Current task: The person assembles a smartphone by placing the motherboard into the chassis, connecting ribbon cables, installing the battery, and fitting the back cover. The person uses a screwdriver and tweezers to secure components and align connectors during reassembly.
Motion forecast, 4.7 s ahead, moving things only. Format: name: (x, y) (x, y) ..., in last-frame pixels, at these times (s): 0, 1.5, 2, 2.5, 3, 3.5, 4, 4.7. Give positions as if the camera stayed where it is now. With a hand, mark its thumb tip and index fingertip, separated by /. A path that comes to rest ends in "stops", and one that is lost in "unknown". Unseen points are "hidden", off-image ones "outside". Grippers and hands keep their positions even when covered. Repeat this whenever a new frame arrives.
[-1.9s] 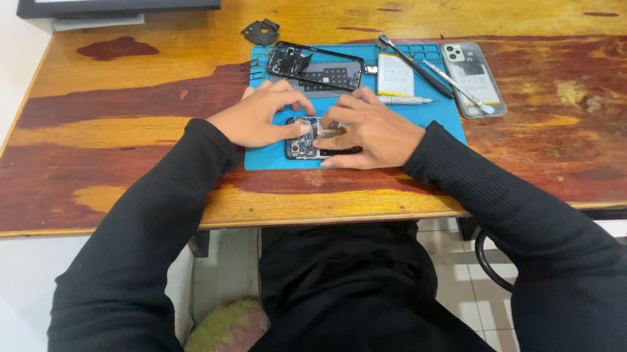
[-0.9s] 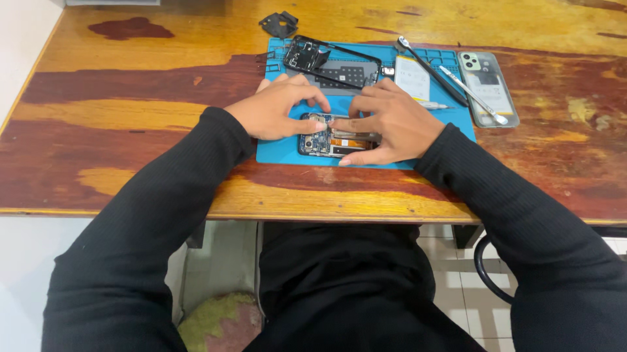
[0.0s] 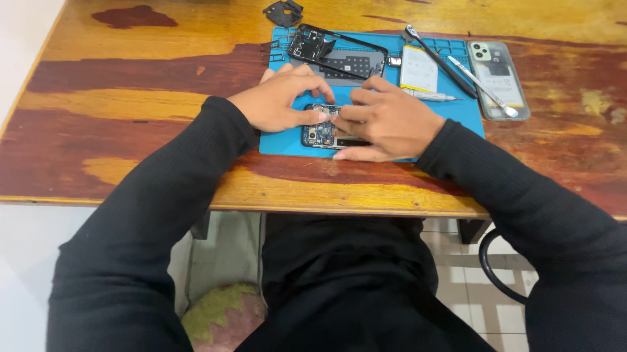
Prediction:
open smartphone chassis with motherboard: (343, 132) (350, 135) (354, 134) (359, 134) (355, 134) (356, 131) (356, 130) (356, 137)
left hand: (324, 123)/(328, 105) (319, 134)/(330, 128) (313, 139)/(323, 127) (313, 139)/(324, 132) (307, 137)/(321, 134) (311, 141)/(321, 132) stops
right hand: (341, 161)/(342, 122) (357, 159)/(358, 133) (384, 127)/(376, 123) (403, 115)/(394, 108) (406, 113)/(393, 101) (408, 111)/(397, 95) (404, 112)/(395, 98) (390, 125)/(381, 113)

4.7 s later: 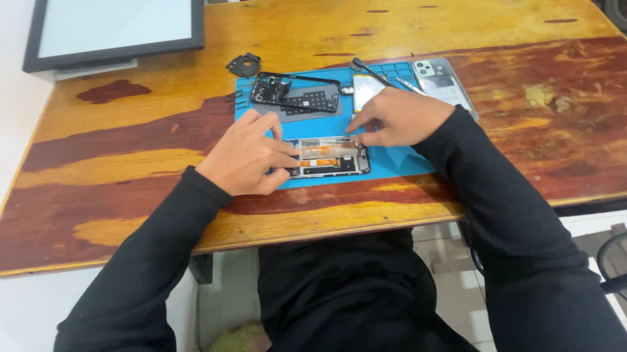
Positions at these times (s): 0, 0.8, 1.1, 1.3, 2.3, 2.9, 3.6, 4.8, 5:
white phone battery with yellow edges: (367, 91) (367, 91) (367, 91) (367, 91) (368, 87) (373, 84) (376, 71) (318, 123) (313, 131)
left hand: (284, 170)/(292, 161) (305, 180)/(303, 166) (305, 180)/(304, 172) (306, 183)/(304, 173) (308, 180)/(312, 152) (305, 192)/(306, 172) (308, 197)/(316, 163) (296, 128)/(297, 116) (292, 129)/(296, 117)
right hand: (357, 141)/(348, 130) (355, 182)/(343, 167) (349, 179)/(347, 169) (351, 171)/(348, 163) (354, 97)/(387, 64) (365, 96)/(395, 71) (383, 53)/(377, 65) (318, 121)/(339, 118) (320, 127)/(319, 129)

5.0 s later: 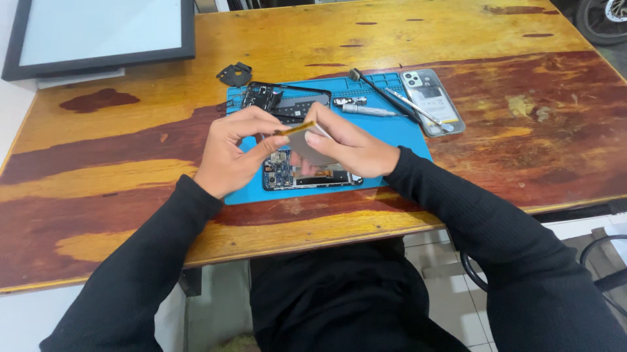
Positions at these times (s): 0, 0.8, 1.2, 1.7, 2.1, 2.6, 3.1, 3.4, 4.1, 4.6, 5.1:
white phone battery with yellow edges: (310, 143) (321, 148) (320, 160) (323, 163) (328, 170) (327, 169) (326, 171) (325, 170) (319, 166) (316, 164) (314, 163)
left hand: (285, 140)/(289, 129) (297, 191)/(301, 184) (298, 192)/(290, 159) (304, 195)/(305, 135) (305, 196)/(307, 151) (304, 194)/(305, 151) (301, 201)/(302, 157) (306, 195)/(303, 153) (294, 193)/(297, 138) (293, 191)/(283, 150) (291, 186)/(281, 148)
right hand: (313, 139)/(312, 141) (315, 140)/(315, 123) (316, 151)/(306, 139) (328, 158)/(315, 143) (328, 165)/(316, 150) (334, 188)/(326, 154) (338, 191)/(323, 154) (344, 197)/(316, 158) (313, 193)/(300, 154) (309, 190)/(299, 147) (305, 186)/(298, 145)

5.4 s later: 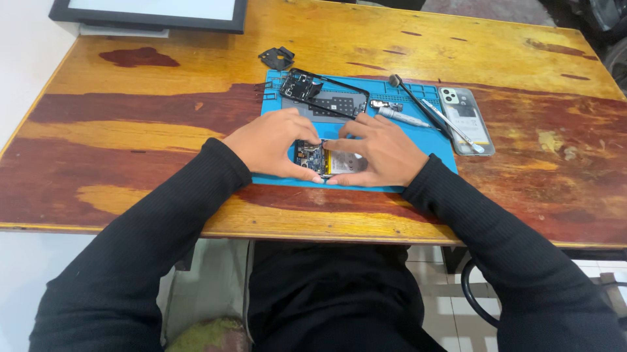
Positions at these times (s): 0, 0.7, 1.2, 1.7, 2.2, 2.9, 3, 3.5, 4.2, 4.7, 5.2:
left hand: (314, 182)/(311, 146) (314, 180)/(312, 143) (312, 186)/(312, 147) (317, 181)/(320, 146) (319, 181)/(318, 151) (314, 183)/(324, 141) (314, 182)/(320, 150) (318, 194)/(324, 156) (329, 205)/(345, 160) (321, 201)/(331, 163) (303, 190)/(295, 168)
right hand: (333, 188)/(329, 146) (330, 184)/(328, 146) (325, 185)/(330, 144) (337, 188)/(333, 148) (344, 189)/(337, 152) (376, 136)/(381, 116) (379, 131)/(384, 116) (381, 137)/(383, 124) (380, 154)/(366, 152) (378, 136)/(372, 129) (349, 190)/(341, 150)

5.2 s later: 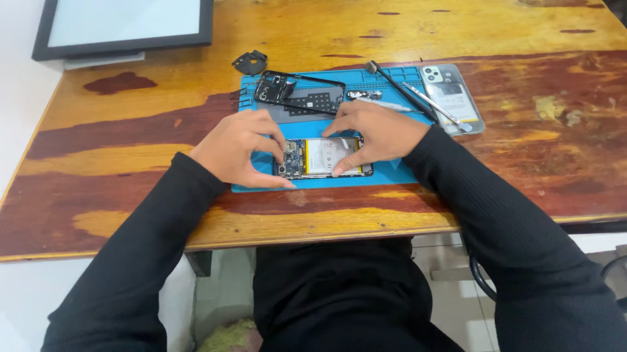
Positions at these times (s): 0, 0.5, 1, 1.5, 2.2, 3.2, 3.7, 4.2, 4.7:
black plastic phone frame: (300, 93) (300, 93) (300, 93) (300, 93) (306, 100) (324, 101) (323, 107) (321, 108) (321, 101)
left hand: (288, 187)/(277, 165) (299, 204)/(293, 176) (296, 201)/(294, 174) (279, 142)/(273, 125) (272, 113)/(265, 91) (293, 128)/(269, 69) (293, 116)/(286, 76) (289, 115)/(279, 68) (276, 97)/(274, 62)
right hand: (339, 179)/(329, 138) (338, 177)/(330, 136) (338, 178)/(328, 136) (341, 122)/(343, 94) (335, 121)/(335, 81) (382, 72)/(357, 120) (378, 74)/(350, 96) (346, 140)/(337, 105) (342, 143)/(337, 95)

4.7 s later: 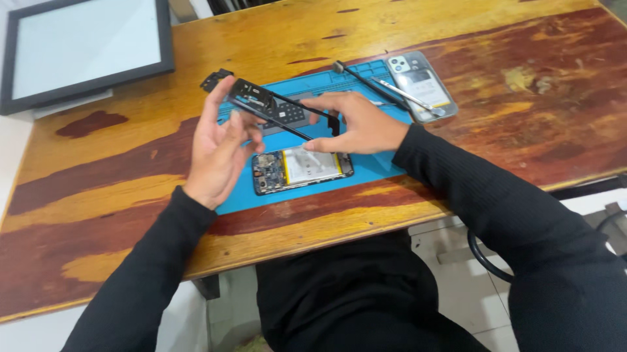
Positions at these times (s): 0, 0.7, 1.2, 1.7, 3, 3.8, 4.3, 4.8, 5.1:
black plastic phone frame: (284, 112) (290, 163) (293, 165) (294, 166) (300, 168) (303, 168) stops
left hand: (234, 117)/(231, 82) (263, 201)/(262, 142) (260, 203)/(263, 148) (258, 206)/(260, 151) (299, 194)/(293, 134) (310, 188)/(317, 135) (321, 183)/(311, 130) (319, 186)/(303, 139) (318, 185)/(300, 141)
right hand: (312, 151)/(300, 104) (319, 184)/(299, 134) (328, 196)/(307, 141) (334, 196)/(306, 141) (346, 189)/(311, 140) (343, 183)/(325, 139) (341, 187)/(336, 143) stops

